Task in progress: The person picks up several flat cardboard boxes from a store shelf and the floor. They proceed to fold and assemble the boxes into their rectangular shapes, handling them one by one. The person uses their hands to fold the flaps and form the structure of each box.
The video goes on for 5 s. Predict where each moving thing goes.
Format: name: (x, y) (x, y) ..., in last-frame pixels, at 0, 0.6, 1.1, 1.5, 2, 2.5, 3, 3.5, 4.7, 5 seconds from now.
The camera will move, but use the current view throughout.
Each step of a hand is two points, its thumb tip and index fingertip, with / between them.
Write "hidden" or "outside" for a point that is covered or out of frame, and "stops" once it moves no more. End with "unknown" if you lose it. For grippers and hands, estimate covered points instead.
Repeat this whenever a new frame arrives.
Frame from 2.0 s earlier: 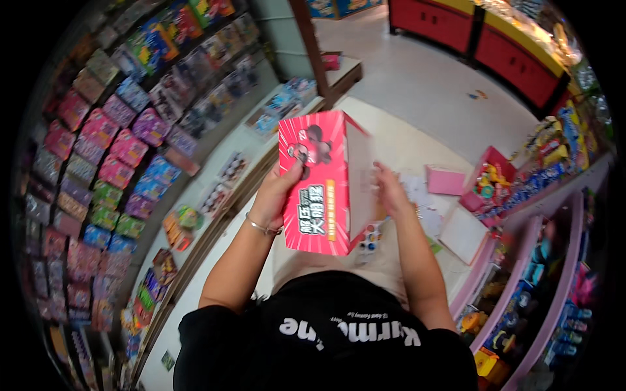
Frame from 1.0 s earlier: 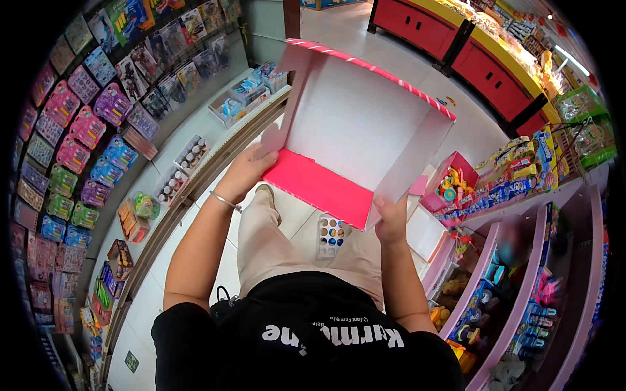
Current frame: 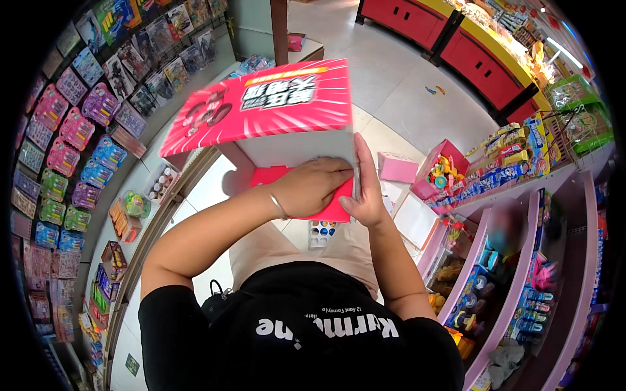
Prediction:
red printed cardboard display box: (274, 132) (330, 125) (336, 112) (356, 136) (386, 149) (375, 187) (313, 117) (323, 181) (343, 178) (342, 176)
left hand: (334, 192)/(348, 180) (306, 171)/(306, 154) (307, 190)/(317, 170) (286, 168)/(290, 149) (318, 192)/(306, 146) (320, 186)/(321, 150) (327, 171)/(320, 126) (290, 165)/(293, 148) (253, 236)/(232, 213) (254, 237)/(234, 213)
right hand: (340, 199)/(357, 136) (388, 178)/(399, 141) (359, 190)/(363, 156) (322, 233)/(330, 237) (320, 162)/(319, 150) (340, 168)/(321, 160) (342, 158)/(320, 126) (339, 128)/(330, 130) (327, 202)/(327, 198) (326, 195)/(330, 195)

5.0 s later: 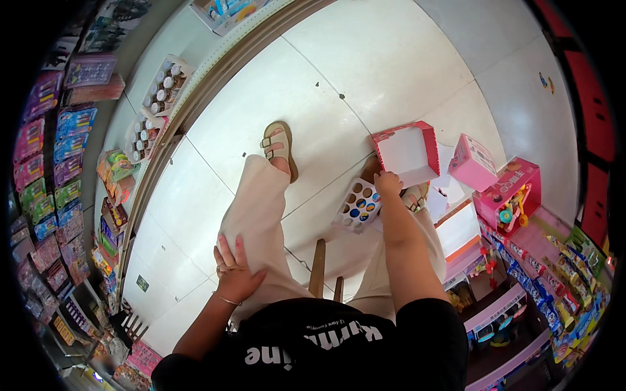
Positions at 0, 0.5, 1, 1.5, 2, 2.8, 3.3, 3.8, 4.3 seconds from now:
red printed cardboard display box: (406, 154) (408, 153) (395, 183) (369, 312) (394, 386) (392, 316) (423, 318) (417, 304) (421, 329)
left hand: (264, 274)/(236, 238) (264, 272)/(234, 236) (275, 263)/(251, 229) (266, 258)/(315, 254) outside/(342, 382) (358, 319)/(363, 280) (368, 319)/(393, 302) (377, 303)/(383, 290) (380, 342)/(385, 335)
right hand: (376, 179)/(381, 176) (376, 174)/(382, 170) (430, 206)/(428, 180) (432, 310)/(425, 289) (465, 336)/(460, 322) (364, 350)/(375, 352) (387, 331)/(402, 317) (382, 321)/(408, 308) (401, 319)/(410, 312)

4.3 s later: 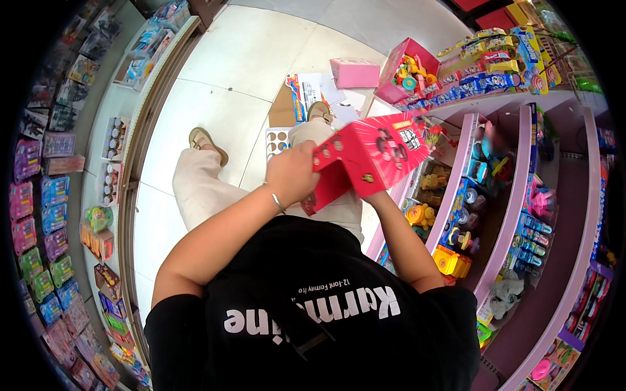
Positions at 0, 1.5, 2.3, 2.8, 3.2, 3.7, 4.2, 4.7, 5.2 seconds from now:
red printed cardboard display box: (367, 158) (303, 110) (321, 145) (292, 106) (261, 45) (290, 73) (254, 83) (319, 129) (273, 136)
left hand: (315, 169)/(309, 153) (259, 122)/(252, 99) (275, 147)/(280, 123) (241, 107)/(237, 87) (229, 96)/(235, 98) (263, 123)/(263, 103) (219, 118)/(215, 106) (251, 145)/(268, 102) (207, 95)/(211, 50)
right hand: (349, 172)/(349, 158) (335, 111)/(335, 94) (353, 105)/(373, 89) (312, 168)/(306, 135) (303, 159)/(319, 121) (346, 86)/(372, 69) (389, 85)/(394, 69) (392, 90)/(388, 55) (362, 130)/(346, 71)

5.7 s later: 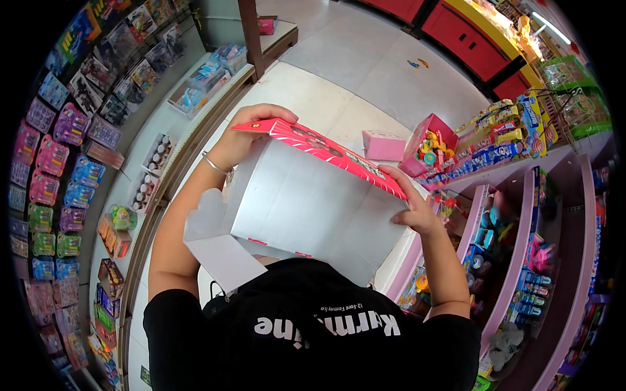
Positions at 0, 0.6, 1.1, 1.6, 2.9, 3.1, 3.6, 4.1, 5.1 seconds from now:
red printed cardboard display box: (308, 203) (308, 203) (306, 187) (322, 196) (307, 176) (318, 176) (318, 117) (348, 139) (332, 214)
left hand: (277, 124)/(292, 120) (281, 116)/(282, 116) (265, 100)/(259, 106) (299, 131)/(295, 129) (244, 105)/(265, 106) (262, 116)/(277, 121) (252, 105)/(269, 112) (312, 142)/(326, 147) (267, 193)/(266, 187)
right hand: (399, 220)/(380, 168) (399, 186)/(384, 172) (372, 192)/(373, 162) (371, 154)/(373, 138) (389, 162)/(382, 158) (403, 161)/(391, 158) (417, 159)/(409, 161) (397, 181)/(396, 181) (371, 219)/(371, 223)

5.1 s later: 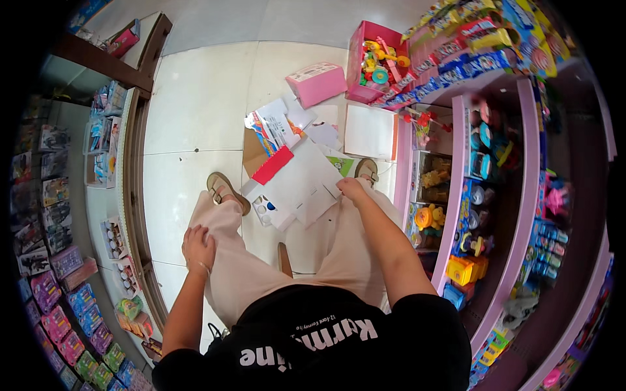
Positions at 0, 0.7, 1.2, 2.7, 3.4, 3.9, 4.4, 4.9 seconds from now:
red printed cardboard display box: (296, 184) (301, 207) stops
light pink cardboard display box: (316, 84) (316, 84) (333, 94) (243, 187) (281, 224) (261, 210) (250, 307) (290, 308)
left hand: (210, 238)/(205, 230) (201, 241)/(199, 235) (197, 244)/(197, 235) (195, 210)/(237, 195) (276, 335)/(221, 275) (194, 296)/(129, 268) (218, 324)/(221, 338) (219, 322)/(235, 304)
right hand: (337, 184)/(338, 188) (308, 116)/(312, 108) (330, 129)/(329, 119) (306, 244)/(295, 246) (311, 243)/(309, 237) (326, 258)/(321, 248) (335, 329)/(339, 348) (377, 294)/(338, 290)

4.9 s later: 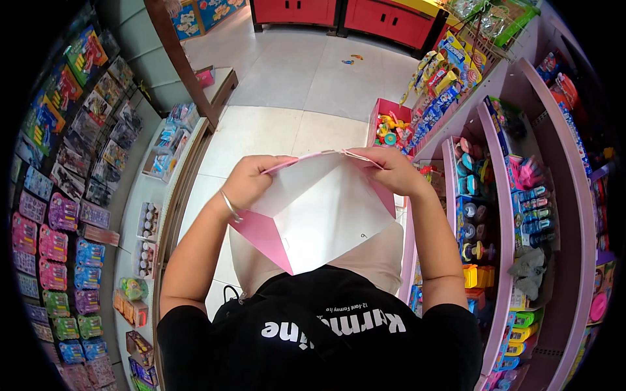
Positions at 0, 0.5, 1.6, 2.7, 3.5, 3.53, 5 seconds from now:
light pink cardboard display box: (315, 208) (328, 175) (324, 174) (320, 140) (302, 134) (295, 132) (290, 143)
left hand: (273, 179)/(289, 165) (271, 158)/(265, 130) (253, 134)/(261, 135) (269, 147)/(270, 155) (287, 146)/(301, 149) (279, 138)/(294, 140) (232, 148)/(240, 147)
right hand: (370, 173)/(347, 152) (381, 146)/(376, 135) (388, 155)/(386, 141) (353, 167)/(365, 141) (335, 157)/(336, 140) (333, 159)/(333, 144) (332, 187)/(330, 176)

